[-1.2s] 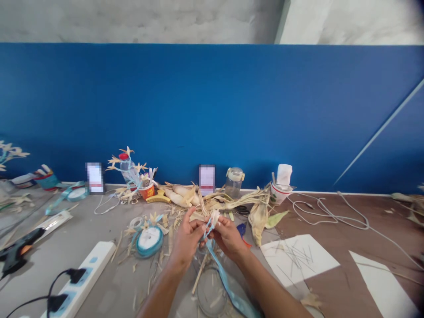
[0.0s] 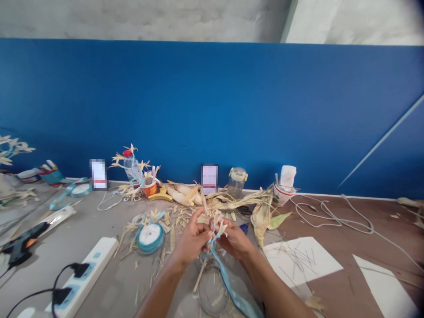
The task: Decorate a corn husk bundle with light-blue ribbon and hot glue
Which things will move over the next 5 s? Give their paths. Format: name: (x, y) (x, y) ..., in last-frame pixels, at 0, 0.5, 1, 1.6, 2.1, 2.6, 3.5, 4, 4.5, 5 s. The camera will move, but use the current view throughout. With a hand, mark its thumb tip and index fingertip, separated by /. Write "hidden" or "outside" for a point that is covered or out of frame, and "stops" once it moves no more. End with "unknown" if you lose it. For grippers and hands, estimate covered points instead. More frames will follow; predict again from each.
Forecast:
left hand: (216, 230)/(207, 208) (210, 223)/(200, 207) (212, 225)/(203, 209) (212, 226)/(203, 207) (213, 229)/(206, 210) (213, 231)/(207, 211) (212, 229)/(205, 209) (216, 233)/(215, 226) stops
right hand: (213, 227)/(213, 230) (213, 220)/(212, 216) (211, 226)/(213, 227) (211, 226)/(215, 229) (216, 225)/(213, 223) (213, 223)/(216, 228) (212, 222)/(214, 226) (218, 224)/(213, 226) (218, 226)/(210, 216) (210, 227)/(217, 225)

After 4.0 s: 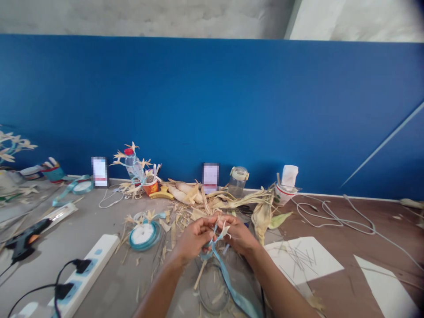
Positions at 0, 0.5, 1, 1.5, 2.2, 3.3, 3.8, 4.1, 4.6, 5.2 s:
corn husk flower bundle on a stem: (214, 238) (215, 237) (215, 238) (214, 239) (214, 242) (210, 239) (209, 237) (209, 236) (208, 235) (206, 233)
light-blue ribbon strip: (225, 274) (225, 274) (226, 275) (226, 275) (226, 277) (224, 274) (220, 268) (220, 267) stops
dark blue hot glue gun: (246, 227) (246, 227) (246, 227) (246, 227) (246, 227) (246, 227) (240, 241) (240, 240) (257, 236) (246, 236)
left hand: (217, 231)/(217, 225) (218, 230)/(220, 227) (218, 230)/(218, 227) (211, 221)/(214, 228) (213, 224)/(213, 230) (208, 220)/(206, 223) (205, 218)/(206, 222) (205, 218)/(206, 222) (204, 217)/(205, 220) (200, 215)/(202, 218)
right hand: (219, 222)/(214, 224) (219, 225)/(211, 215) (211, 225)/(218, 224) (214, 223)/(217, 225) (211, 228)/(207, 231) (220, 220)/(215, 207) (240, 255)/(240, 233) (244, 253)/(244, 235) (248, 242)/(248, 236) (240, 248)/(232, 247)

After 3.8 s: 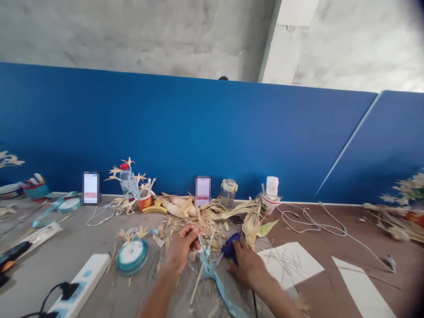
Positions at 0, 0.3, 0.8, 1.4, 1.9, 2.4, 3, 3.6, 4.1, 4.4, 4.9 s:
dark blue hot glue gun: (233, 248) (233, 248) (245, 240) (235, 240) (234, 244) (233, 243) (232, 247) stops
right hand: (234, 266)/(233, 244) (238, 264)/(237, 246) (240, 250)/(240, 245) (233, 254)/(225, 255) (229, 260)/(223, 261) (228, 258)/(224, 261) (227, 264)/(222, 268) (227, 263)/(220, 264) (227, 264)/(218, 263) stops

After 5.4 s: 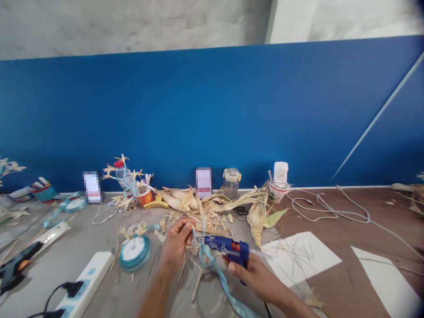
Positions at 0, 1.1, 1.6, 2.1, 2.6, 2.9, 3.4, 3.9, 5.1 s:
corn husk flower bundle on a stem: (199, 240) (200, 241) (200, 240) (200, 240) (200, 241) (199, 240) (199, 238) (200, 238) (212, 233)
dark blue hot glue gun: (231, 248) (232, 248) (233, 249) (234, 246) (232, 247) (248, 232) (238, 235) (237, 241) (244, 246)
left hand: (192, 222)/(194, 223) (194, 223)/(195, 224) (193, 223)/(195, 223) (194, 224)/(195, 224) (193, 224)/(194, 225) (191, 221)/(193, 221) (190, 221)/(192, 220) (191, 222)/(192, 222) (209, 237)/(211, 235)
right hand: (228, 264)/(221, 261) (229, 262)/(222, 257) (231, 262)/(223, 258) (232, 258)/(226, 259) (231, 259)/(224, 254) (243, 239)/(236, 235) (244, 243)/(243, 238) (240, 243)/(237, 235) (214, 228)/(216, 231)

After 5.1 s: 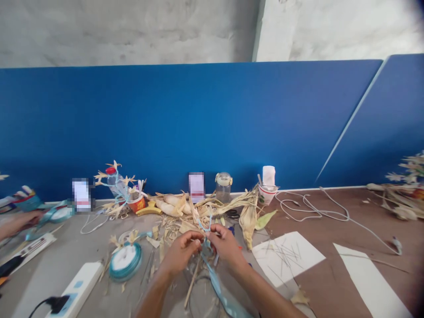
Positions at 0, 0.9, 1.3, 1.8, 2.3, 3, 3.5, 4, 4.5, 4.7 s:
corn husk flower bundle on a stem: (205, 237) (202, 235) (196, 232) (195, 232) (196, 231) (199, 231) (203, 232) (202, 235) (198, 239) (196, 238)
light-blue ribbon strip: (213, 277) (207, 279) (192, 278) (190, 279) (190, 280) (197, 280) (198, 282) (201, 279) stops
left hand: (201, 240)/(203, 239) (200, 235)/(199, 240) (194, 231)/(192, 233) (193, 231)/(190, 233) (193, 230)/(193, 225) (197, 232)/(196, 228) (199, 233)/(200, 230) (203, 235)/(203, 232) (198, 232)/(198, 235) (194, 230)/(193, 232)
right hand: (206, 232)/(208, 235) (199, 246)/(197, 242) (200, 241)/(200, 250) (198, 244)/(198, 252) (199, 245)/(201, 255) (197, 234)/(198, 227) (203, 231)/(205, 228) (204, 237)/(201, 237) (202, 241)/(198, 248) (199, 246)/(197, 252)

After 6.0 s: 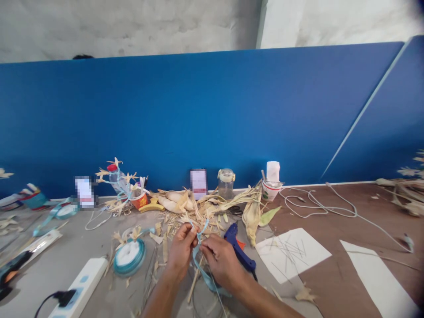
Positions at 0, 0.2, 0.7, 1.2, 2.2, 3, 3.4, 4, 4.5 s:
light-blue ribbon strip: (203, 273) (203, 274) (206, 274) (207, 276) (202, 291) (201, 289) (202, 290) (205, 278) (208, 281)
left hand: (198, 227)/(197, 231) (198, 228)/(198, 232) (200, 228)/(200, 234) (199, 228)/(198, 233) (207, 232)/(204, 225) (203, 232)/(203, 226) (206, 234)/(204, 230) (203, 231)/(204, 229) (205, 234)/(204, 235)
right hand: (203, 247)/(199, 255) (204, 247)/(201, 255) (207, 244)/(203, 249) (207, 238)/(202, 241) (210, 230)/(211, 236) (207, 230)/(207, 238) (207, 232)/(208, 240) (207, 236)/(203, 241) (207, 258)/(203, 258)

